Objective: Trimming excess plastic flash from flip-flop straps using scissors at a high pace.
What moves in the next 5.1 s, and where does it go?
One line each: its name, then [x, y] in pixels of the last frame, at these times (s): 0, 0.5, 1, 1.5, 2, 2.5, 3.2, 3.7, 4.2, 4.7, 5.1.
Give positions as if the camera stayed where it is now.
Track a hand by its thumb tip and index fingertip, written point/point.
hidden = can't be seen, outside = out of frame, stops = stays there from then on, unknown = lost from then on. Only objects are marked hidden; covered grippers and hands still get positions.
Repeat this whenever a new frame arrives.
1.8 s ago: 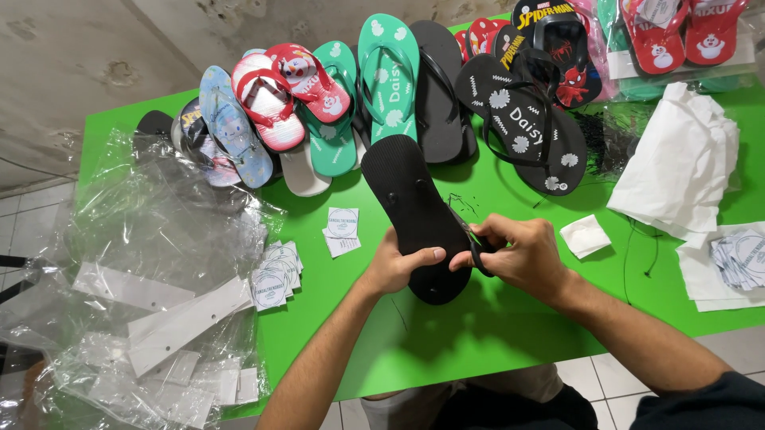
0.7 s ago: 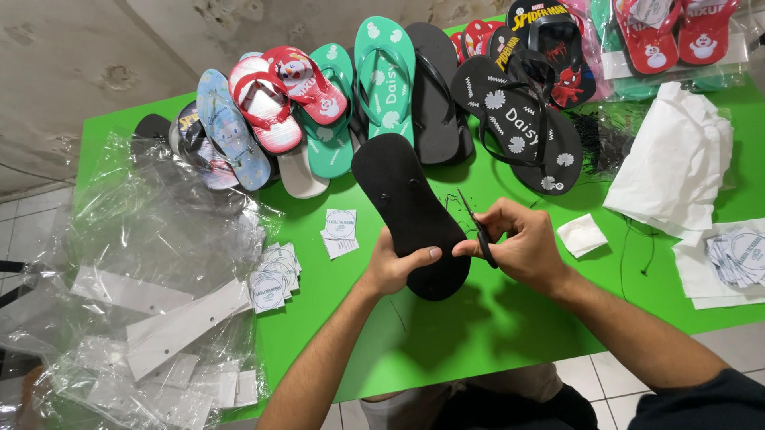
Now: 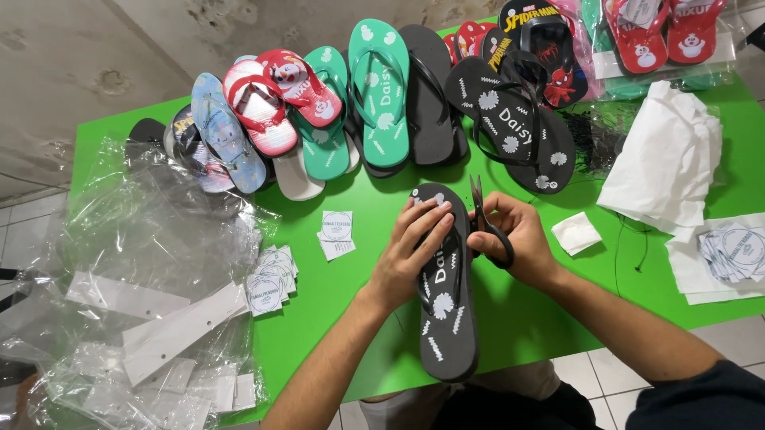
black Daisy flip-flop: [445, 284] [442, 243] [432, 216] [394, 202] [386, 213] [380, 228] [369, 225] [376, 221] [379, 219] stops
black-handled scissors: [483, 220] [488, 204] [481, 190] [477, 234] [476, 250] [466, 268] [463, 248] stops
left hand: [440, 239]/[455, 216] [407, 221]/[381, 185] [443, 239]/[435, 216] [416, 226]/[413, 203] [440, 239]/[410, 194] [431, 243]/[374, 191] [422, 236]/[378, 209] [424, 234]/[385, 210] [426, 236]/[387, 212] [431, 237]/[404, 217] [429, 235]/[404, 217]
right hand: [465, 240]/[473, 219] [467, 215]/[473, 197] [458, 200]/[469, 181] [456, 257]/[463, 223] [462, 257]/[468, 240] [476, 269]/[460, 261] [458, 254]/[464, 235] [460, 257]/[467, 239] [451, 266]/[462, 239] [452, 271]/[462, 243] [453, 273]/[464, 240]

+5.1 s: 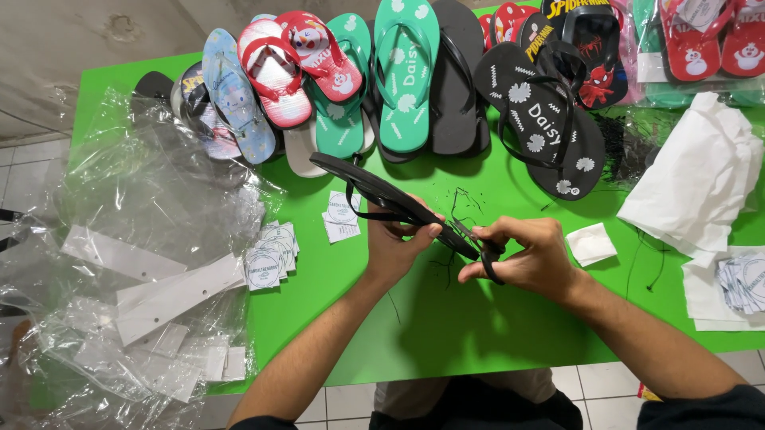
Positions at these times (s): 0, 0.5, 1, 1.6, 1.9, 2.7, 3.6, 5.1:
black-handled scissors: [477, 245] [476, 248] [476, 248] [480, 247] [478, 249] [477, 249] [476, 248] [495, 245]
left hand: [442, 228]/[417, 206] [448, 232]/[427, 211] [450, 233]/[429, 213] [445, 229]/[425, 213] [453, 237]/[430, 214] [450, 234]/[430, 216] [448, 234]/[424, 209] [433, 237]/[420, 186]
right hand: [462, 270]/[478, 238] [461, 274]/[476, 245] [460, 271]/[474, 242] [463, 263]/[481, 237] [458, 273]/[477, 244] [460, 273]/[477, 243] [457, 271]/[478, 242] [470, 261]/[477, 222]

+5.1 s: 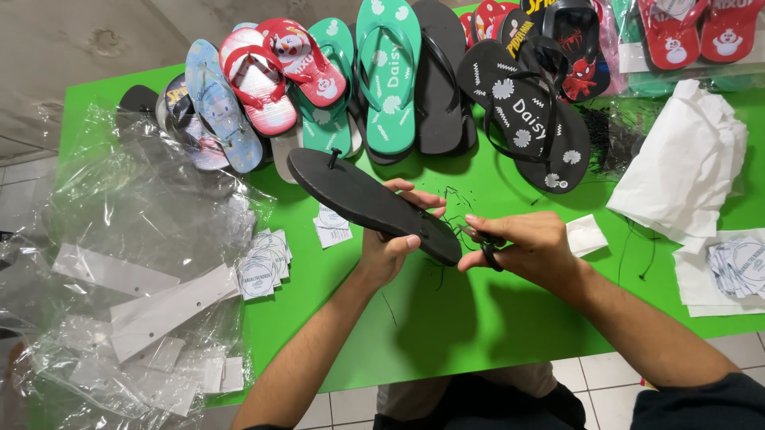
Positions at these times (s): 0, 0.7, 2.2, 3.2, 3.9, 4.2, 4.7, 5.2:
black Daisy flip-flop: [371, 204] [384, 208] [415, 224] [454, 258] [447, 255] [459, 254] [437, 217] [393, 189]
black-handled scissors: [485, 242] [498, 221] [539, 208] [550, 191] [543, 188] [549, 188] [549, 185] [500, 228]
left hand: [423, 238]/[408, 187] [413, 262]/[432, 179] [350, 216]/[457, 276] [421, 261]/[446, 251] [445, 256]/[454, 229] [414, 240]/[455, 221] [444, 257]/[460, 241] [441, 243]/[432, 218]
right hand: [462, 260]/[466, 220] [472, 223]/[478, 211] [498, 218]/[526, 215] [516, 188]/[538, 188] [515, 187]/[530, 186] [519, 178]/[540, 181] [518, 176]/[537, 177] [469, 242]/[488, 226]

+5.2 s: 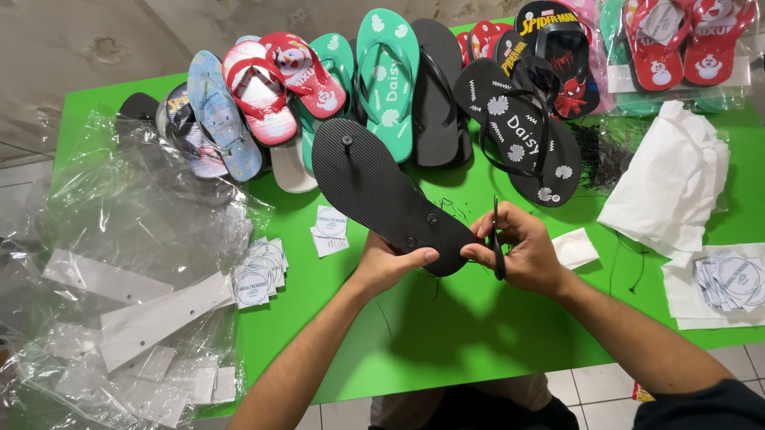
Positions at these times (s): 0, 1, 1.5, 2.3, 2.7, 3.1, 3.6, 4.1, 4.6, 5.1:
black Daisy flip-flop: [392, 198] [369, 198] [369, 198] [368, 199] [370, 198] stops
black-handled scissors: [496, 239] [476, 245] [475, 248] [473, 250] stops
left hand: [438, 252]/[429, 228] [432, 240]/[427, 229] [434, 238]/[428, 232] [429, 235]/[424, 232] [430, 235]/[424, 233] [430, 235]/[424, 233] [426, 233]/[420, 230] [431, 238]/[425, 231] [431, 240]/[424, 239] [429, 243]/[421, 243]
right hand: [466, 251]/[484, 236] [451, 256]/[463, 242] [453, 260]/[463, 244] [451, 261]/[461, 246] [451, 259]/[461, 246] [451, 258]/[461, 247] [451, 261]/[464, 251] stops

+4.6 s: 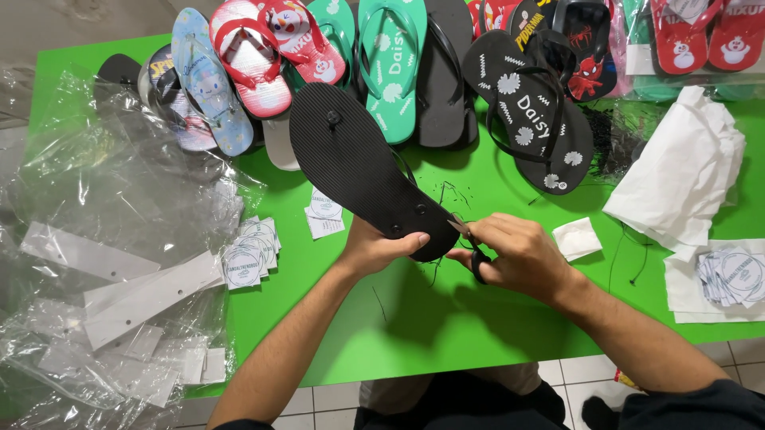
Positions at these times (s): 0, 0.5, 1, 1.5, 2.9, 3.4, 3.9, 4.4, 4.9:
left hand: [432, 226]/[424, 225] [429, 229]/[420, 229] [432, 233]/[423, 228] [432, 236]/[424, 229] [425, 227]/[416, 210] [429, 227]/[421, 211] [426, 227]/[417, 214] [430, 231]/[419, 218] [430, 233]/[421, 220]

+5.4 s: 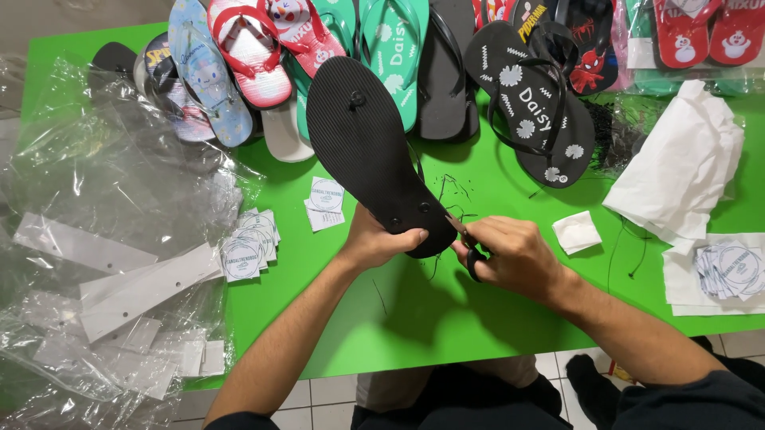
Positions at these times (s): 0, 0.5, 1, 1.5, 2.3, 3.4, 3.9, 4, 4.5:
black-handled scissors: [469, 240] [467, 241] [463, 238] [463, 234] [467, 237] [480, 226] [478, 220] [476, 224] [471, 227]
right hand: [457, 244]/[466, 245] [458, 244]/[464, 245] [453, 242]/[460, 239] [455, 240]/[460, 236] [447, 254]/[466, 242] [456, 238]/[467, 213] [466, 232]/[475, 208] [467, 234]/[474, 213] [459, 235]/[467, 221]

